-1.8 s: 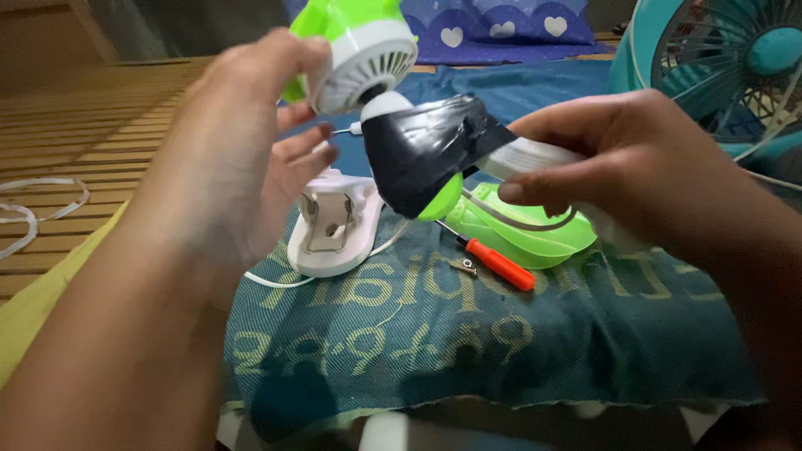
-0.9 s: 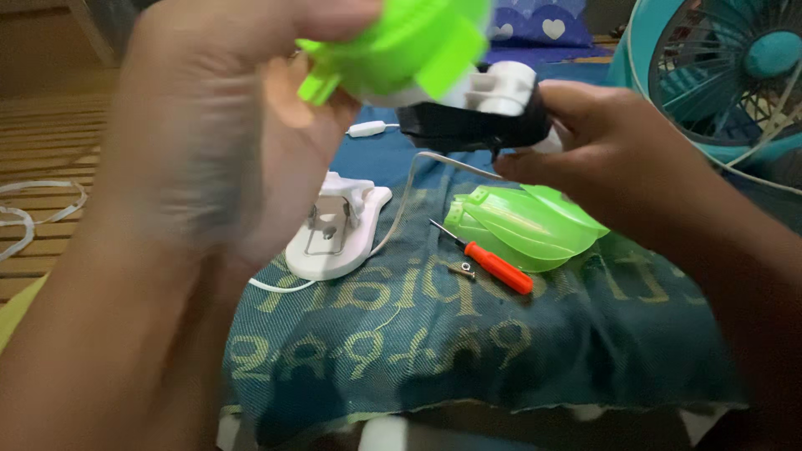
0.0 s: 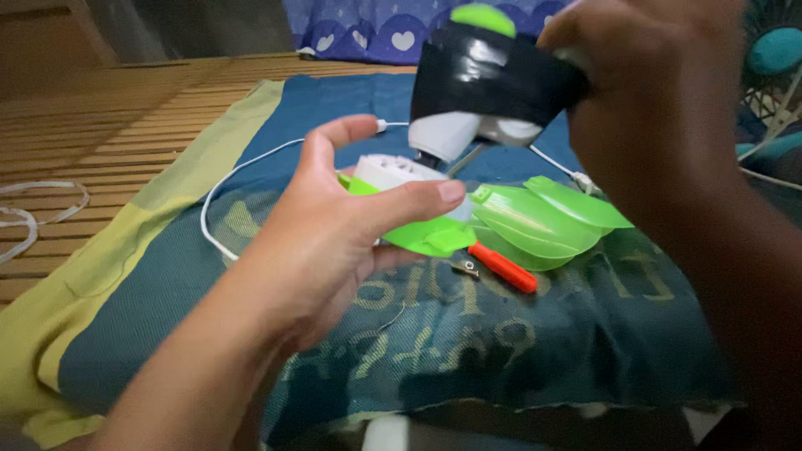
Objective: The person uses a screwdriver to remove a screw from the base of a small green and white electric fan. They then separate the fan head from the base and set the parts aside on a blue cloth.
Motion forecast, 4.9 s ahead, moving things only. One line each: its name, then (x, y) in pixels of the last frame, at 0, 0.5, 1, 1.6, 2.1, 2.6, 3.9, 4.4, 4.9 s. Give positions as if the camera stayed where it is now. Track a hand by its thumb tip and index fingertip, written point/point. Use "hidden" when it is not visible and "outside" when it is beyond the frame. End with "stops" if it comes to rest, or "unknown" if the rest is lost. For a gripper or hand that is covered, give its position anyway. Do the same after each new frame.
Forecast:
green and white fan head with taped arm: (464, 119) (463, 103) (507, 33) (579, 74) outside (478, 77) (419, 151) stops
white power cord with switch and plug: (380, 125) (380, 125) (380, 125) (369, 130) (345, 104) (314, 127) (328, 131) stops
left hand: (458, 189)/(380, 130) (482, 201)/(409, 79) (516, 189)/(436, 111) (187, 113)/(179, 101) (275, 107)/(255, 99) (276, 80)/(253, 85) (446, 261)/(445, 256) (454, 277)/(458, 260) (469, 270)/(468, 263)
right hand: (588, 74)/(569, 56) (600, 65)/(590, 23) (554, 116)/(560, 77) (612, 17)/(584, 27) outside (439, 95)/(427, 110) (477, 196)/(482, 194) (464, 283)/(477, 265) (483, 286)/(488, 275)

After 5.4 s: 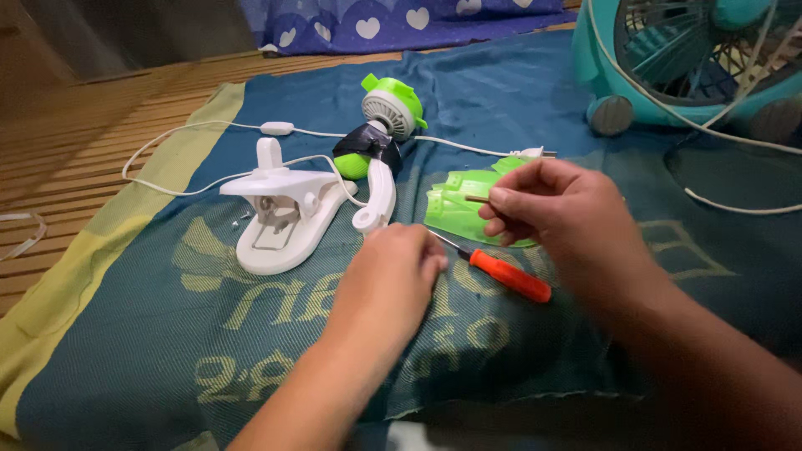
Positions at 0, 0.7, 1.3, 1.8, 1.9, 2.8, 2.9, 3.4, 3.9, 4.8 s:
long metal bolt: (480, 199) (448, 196) (457, 210) (452, 212) (450, 214) (442, 254) (446, 252) (443, 249) (446, 246) (450, 242)
small metal nut: (438, 235) (428, 194) (446, 204) (446, 208) (445, 208) (438, 253) (442, 249) (439, 248) (443, 242) (445, 240)
left hand: (445, 257)/(436, 252) (414, 202)/(427, 191) (438, 204)/(445, 199) (440, 204)/(442, 198) (439, 205)/(444, 197) (434, 247)/(440, 249) (436, 243)/(439, 246) (436, 245)/(441, 242) (436, 239)/(447, 237) (438, 241)/(435, 221)
right hand: (501, 189)/(494, 193) (479, 186)/(460, 191) (480, 204)/(460, 200) (470, 211)/(454, 205) (468, 217)/(450, 211) (455, 255)/(446, 263) (456, 253)/(446, 263) (450, 251)/(446, 265) (451, 246)/(443, 256) (455, 240)/(450, 253)

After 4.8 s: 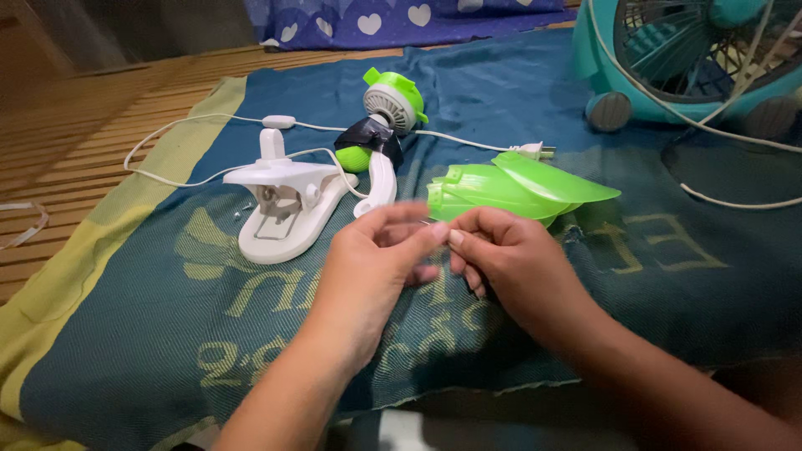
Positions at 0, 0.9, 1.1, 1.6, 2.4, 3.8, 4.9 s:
long metal bolt: (446, 236) (440, 236) (441, 240) (440, 241) (433, 236) (439, 236) (431, 241)
small metal nut: (441, 234) (435, 234) (437, 240) (438, 238) (426, 235) (433, 235) (422, 241)
left hand: (435, 234)/(431, 215) (443, 236)/(449, 226) (436, 241)/(437, 240) (435, 234)/(432, 237) (422, 241)/(427, 226) (386, 209)/(365, 195) (423, 227)/(416, 241)

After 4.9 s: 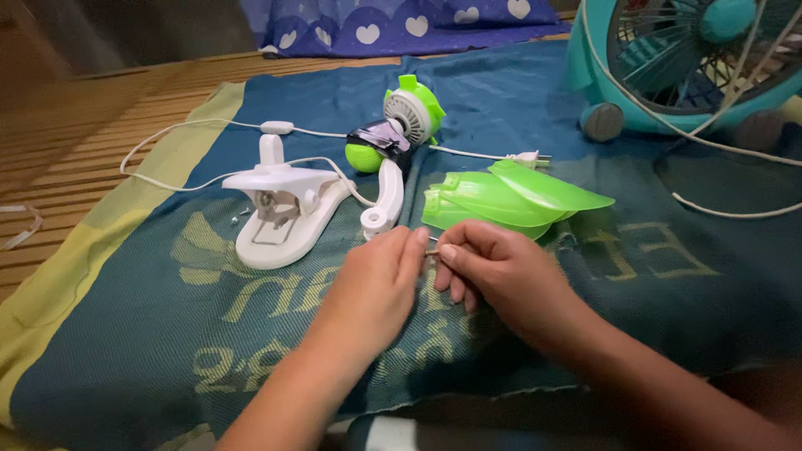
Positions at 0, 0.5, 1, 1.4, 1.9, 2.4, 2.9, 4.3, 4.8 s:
long metal bolt: (432, 252) (433, 253) (430, 248) (427, 261) (423, 252) (424, 237) (417, 246) (407, 234) (406, 226)
small metal nut: (424, 252) (426, 250) (424, 245) (424, 257) (417, 247) (416, 233) (411, 243) (407, 230) (402, 223)
left hand: (425, 238)/(418, 251) (424, 254)/(418, 253) (421, 229)/(411, 253) (418, 238)/(411, 259) (416, 234)/(405, 253) (410, 227)/(411, 233) (407, 216)/(402, 248) (398, 217)/(395, 237) (400, 212)/(394, 224)
right hand: (446, 249)/(438, 266) (443, 250)/(436, 265) (444, 248)/(436, 262) (438, 261)/(435, 276) (435, 252)/(434, 270) (433, 237)/(433, 262) (427, 246)/(427, 267) (421, 226)/(427, 249) (421, 217)/(425, 237)

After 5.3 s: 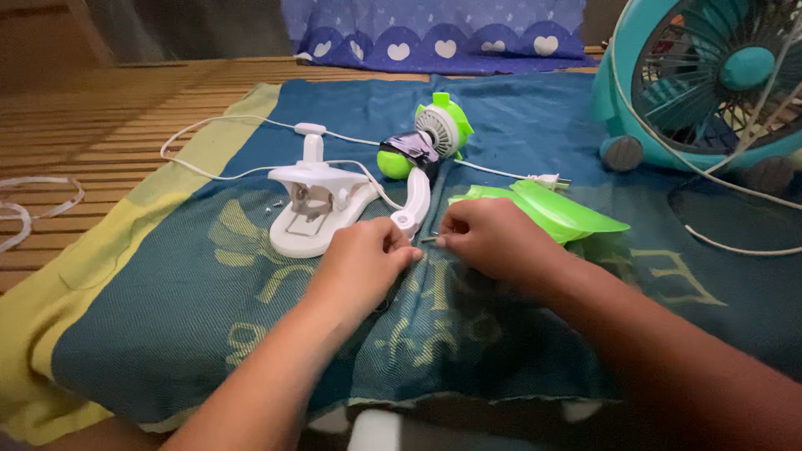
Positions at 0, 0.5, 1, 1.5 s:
long metal bolt: (430, 238) (462, 249) stops
left hand: (415, 255)/(397, 255) (389, 240)/(377, 229) (385, 241)/(383, 242) (388, 241)/(385, 243)
right hand: (443, 242)/(447, 236) (499, 169)/(500, 167) (523, 172)/(532, 171) (502, 157)/(518, 158)

